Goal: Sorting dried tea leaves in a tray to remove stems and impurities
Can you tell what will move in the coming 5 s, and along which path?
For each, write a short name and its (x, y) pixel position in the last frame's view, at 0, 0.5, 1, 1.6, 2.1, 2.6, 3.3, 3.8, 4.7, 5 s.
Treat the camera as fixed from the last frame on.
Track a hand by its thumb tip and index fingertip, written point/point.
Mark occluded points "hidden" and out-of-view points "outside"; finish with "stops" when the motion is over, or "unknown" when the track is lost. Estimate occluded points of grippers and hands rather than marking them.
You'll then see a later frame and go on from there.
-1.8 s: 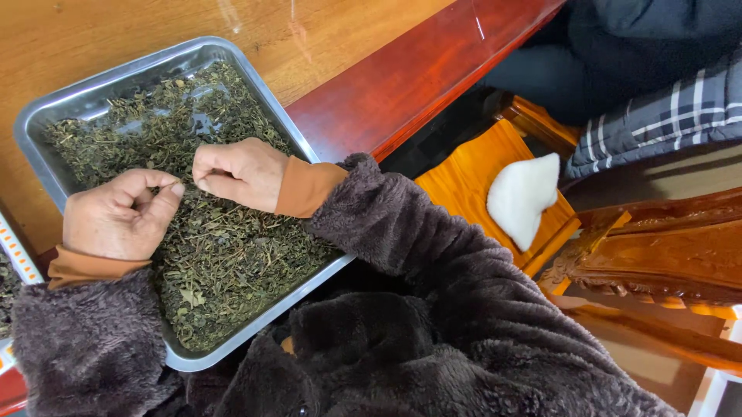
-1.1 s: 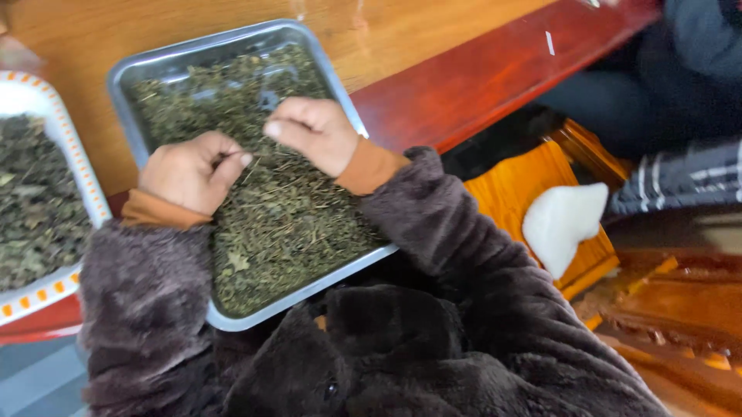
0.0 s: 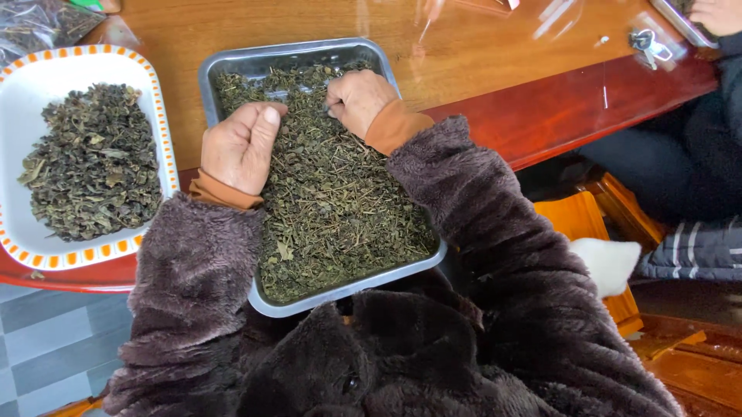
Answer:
left hand: (272, 112)/(286, 110) (259, 107)/(281, 109) (258, 104)/(281, 108) (260, 103)/(281, 108) (270, 108)/(284, 111) (313, 162)/(301, 143) (311, 158)/(310, 146) (314, 161)/(311, 147) (305, 145)/(306, 144) (303, 146)/(307, 143)
right hand: (330, 107)/(333, 108) (333, 86)/(333, 94) (311, 130)/(306, 134) (301, 150)/(298, 139) (307, 158)/(314, 161) (344, 142)/(350, 138) (329, 153)/(326, 154) (322, 161)/(332, 160) (347, 123)/(346, 118) (367, 144)/(375, 165)

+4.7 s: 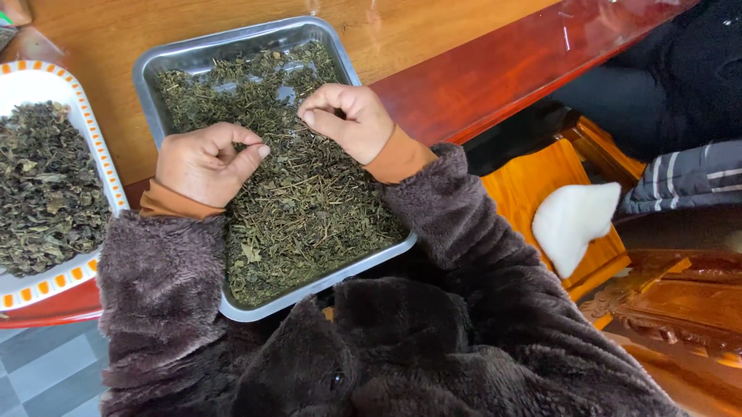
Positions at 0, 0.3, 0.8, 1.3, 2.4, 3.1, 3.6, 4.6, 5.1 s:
left hand: (257, 144)/(258, 143) (255, 146)/(258, 142) (256, 147)/(258, 142) (261, 149)/(262, 145) (282, 162)/(287, 152) (272, 155)/(275, 152) (236, 135)/(244, 151) (242, 132)/(250, 145) (232, 130)/(243, 142)
right hand: (297, 114)/(294, 109) (320, 135)/(332, 155) (321, 149)/(320, 155) (313, 138)/(311, 144) (284, 140)/(299, 156) (285, 139)/(298, 149) (337, 131)/(328, 130) (334, 150)/(336, 150) (327, 142)/(317, 153)

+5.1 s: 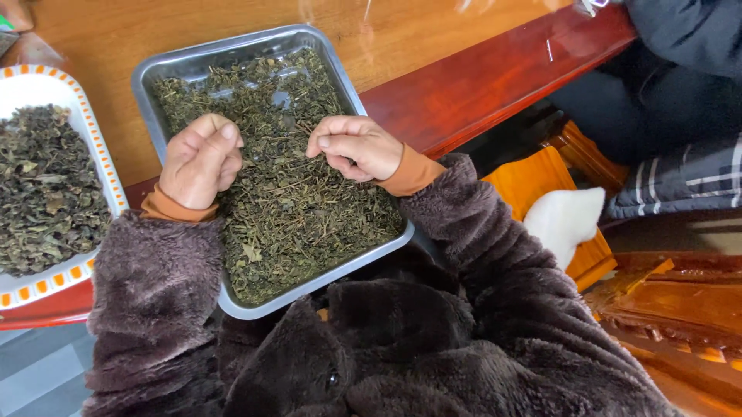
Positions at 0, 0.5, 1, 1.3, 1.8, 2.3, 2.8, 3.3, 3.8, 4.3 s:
small handful of dried tea leaves: hidden hidden hidden (330, 134) (330, 130) (330, 127) (326, 121) (279, 161) (255, 178) (236, 193)
left hand: (228, 126)/(239, 139) (180, 112)/(197, 121) (180, 109)/(199, 121) (181, 111)/(199, 120) (180, 107)/(196, 125) (177, 107)/(189, 127) (174, 108)/(180, 109) (245, 130)/(265, 130) (212, 180)/(191, 175) (210, 152)/(231, 140)
right hand: (321, 139)/(312, 149) (281, 143)/(272, 140) (292, 125)/(289, 123) (302, 113)/(298, 117) (289, 140)/(286, 136) (293, 105)/(296, 117) (315, 110)/(304, 103) (268, 106)/(258, 144) (258, 186)/(243, 160) (306, 123)/(305, 108)

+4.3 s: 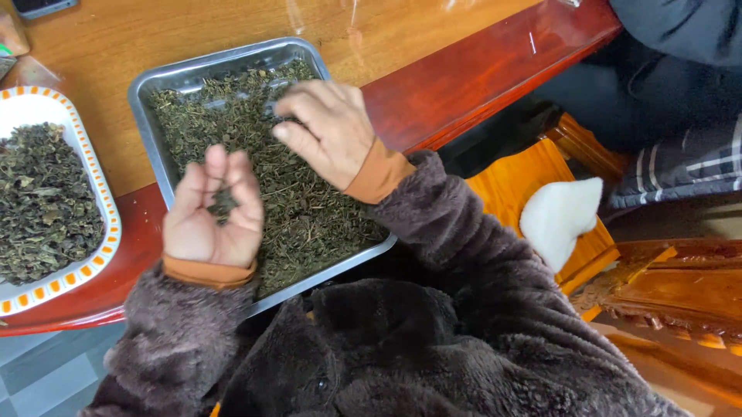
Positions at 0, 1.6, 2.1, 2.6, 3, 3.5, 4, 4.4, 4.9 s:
right hand: (280, 135)/(282, 121) (311, 148)/(317, 146) (312, 150)/(318, 147) (278, 88)/(265, 80) (258, 88)/(238, 86) (213, 94)/(211, 86) (171, 124)/(174, 106) (197, 147)/(200, 141) (248, 148)/(252, 152)

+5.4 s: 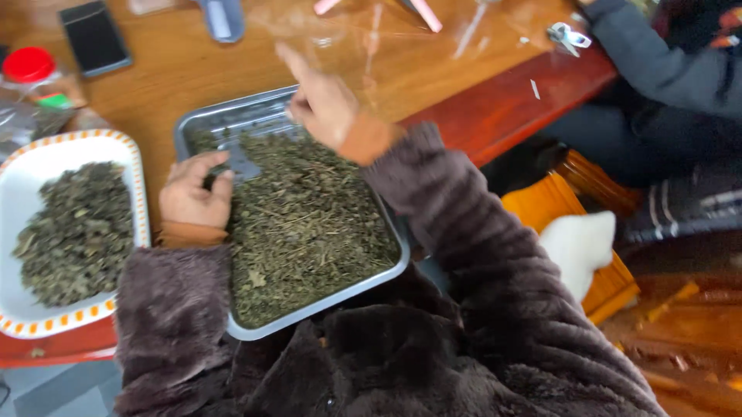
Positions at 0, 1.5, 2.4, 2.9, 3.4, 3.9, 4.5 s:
left hand: (227, 171)/(226, 154) (253, 193)/(255, 180) (249, 186)/(251, 176) (224, 172)/(233, 162) (247, 187)/(256, 181) (265, 215)/(265, 206) (265, 202)/(261, 195)
right hand: (290, 113)/(280, 51) (278, 183)/(274, 179) (294, 172)/(280, 163) (291, 155)/(289, 154) (299, 169)/(298, 167) (298, 174)/(301, 172) (288, 173)/(289, 175)

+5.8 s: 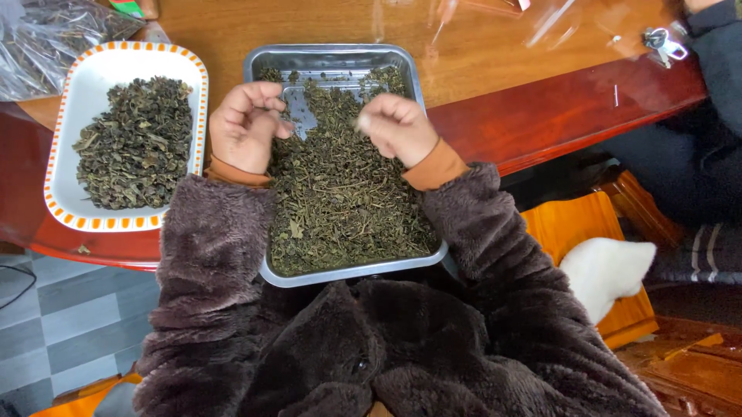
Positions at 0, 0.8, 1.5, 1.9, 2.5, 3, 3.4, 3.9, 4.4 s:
left hand: (274, 111)/(278, 92) (325, 161)/(327, 156) (320, 138)/(322, 136) (308, 123)/(315, 115) (347, 125)/(363, 137) (293, 111)/(296, 99) (294, 119)/(298, 109) (311, 98)/(321, 91) (311, 104)/(319, 98)
right hand: (357, 117)/(357, 122) (356, 156)/(362, 160) (375, 125)/(380, 125) (371, 128)/(375, 132) (352, 132)/(349, 133) (385, 143)/(395, 130) (363, 147)/(371, 142) (380, 128)/(375, 130) (351, 138)/(351, 140)

